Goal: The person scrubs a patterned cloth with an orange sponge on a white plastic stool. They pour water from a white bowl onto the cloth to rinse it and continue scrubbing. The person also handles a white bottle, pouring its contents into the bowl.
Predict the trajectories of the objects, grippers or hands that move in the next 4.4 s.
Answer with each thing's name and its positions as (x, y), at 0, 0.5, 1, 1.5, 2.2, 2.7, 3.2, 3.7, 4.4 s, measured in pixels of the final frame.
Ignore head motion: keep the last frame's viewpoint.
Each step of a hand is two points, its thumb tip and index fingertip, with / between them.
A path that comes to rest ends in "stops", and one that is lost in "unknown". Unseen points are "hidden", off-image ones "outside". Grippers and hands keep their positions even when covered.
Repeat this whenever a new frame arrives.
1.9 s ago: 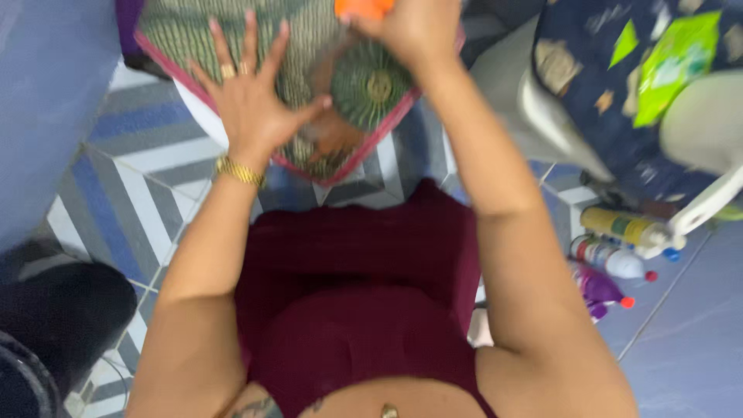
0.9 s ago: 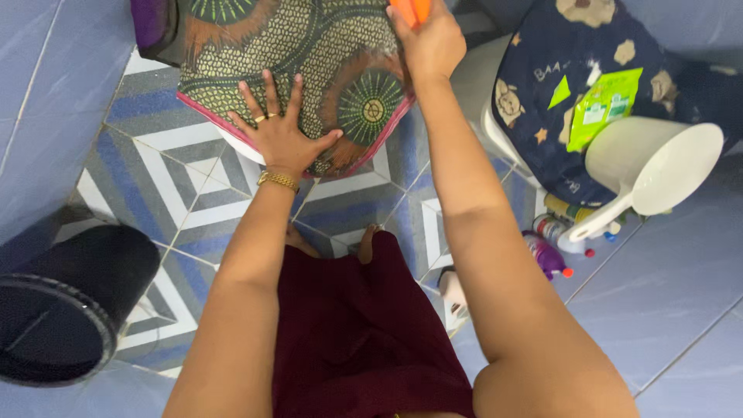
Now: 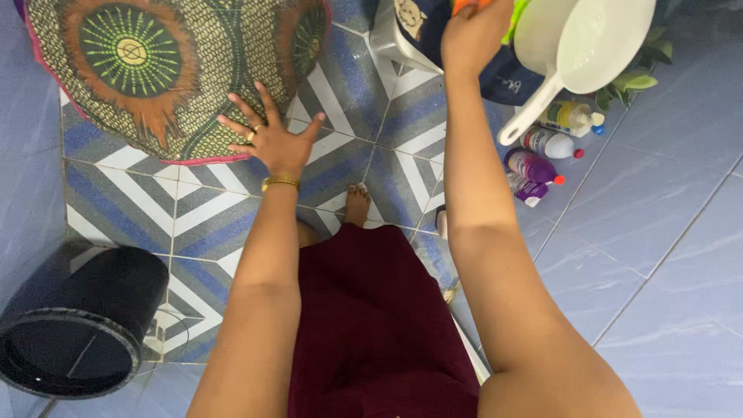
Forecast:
orange scrubbing sponge: (468, 6) (479, 47) (480, 29) stops
white bottle with red cap: (549, 143) (549, 143) (549, 143) (549, 143) (553, 147) (558, 153) (609, 172) (630, 225) (626, 213)
left hand: (328, 119)/(259, 82) (312, 121)/(263, 89) (427, 155)/(420, 163) (558, 203)/(556, 199) (569, 168)/(577, 152) (550, 166)/(554, 151) (599, 187)/(623, 153) (631, 248)/(640, 201) outside
right hand: (475, 1)/outside (423, 68)/(472, 42) (485, 182)/(503, 165) (578, 210)/(592, 206) (555, 156)/(574, 144) (566, 157)/(580, 153) (645, 193)/(658, 189) (691, 274)/(732, 244) (624, 261)/(710, 205)

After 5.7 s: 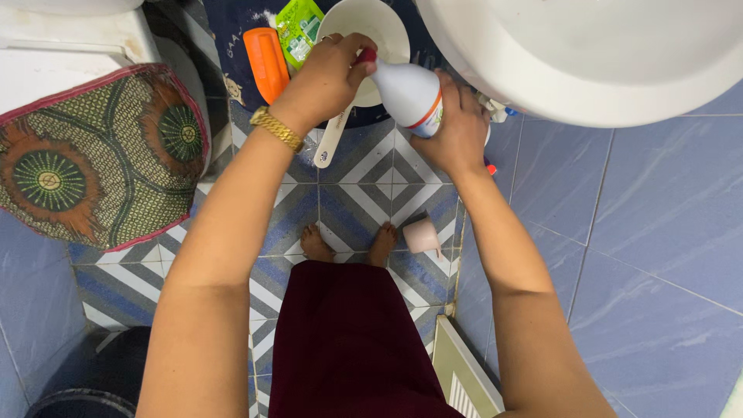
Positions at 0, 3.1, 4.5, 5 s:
white bottle with red cap: (410, 95) (429, 112) (466, 145) (459, 138)
right hand: (411, 136)/(440, 70) (416, 137)/(456, 95) (457, 156)/(475, 146) (455, 148)/(472, 143)

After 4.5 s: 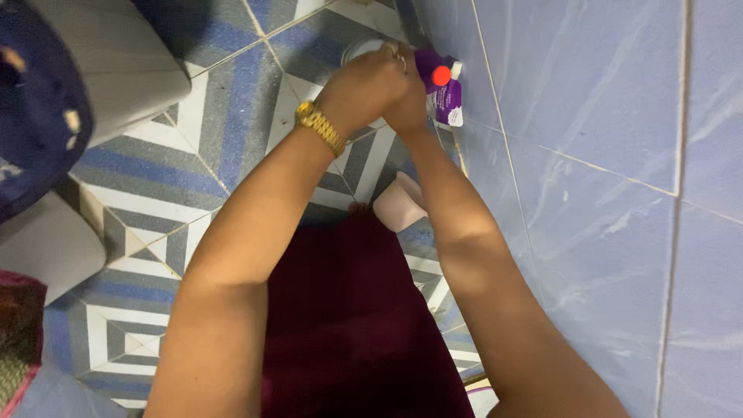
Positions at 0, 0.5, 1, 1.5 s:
left hand: (384, 79)/(395, 62) (384, 61)/(398, 39) (312, 126)/(284, 86) (85, 321)/(60, 314)
right hand: (372, 79)/(394, 45) (374, 61)/(398, 35) (335, 109)/(353, 92) outside

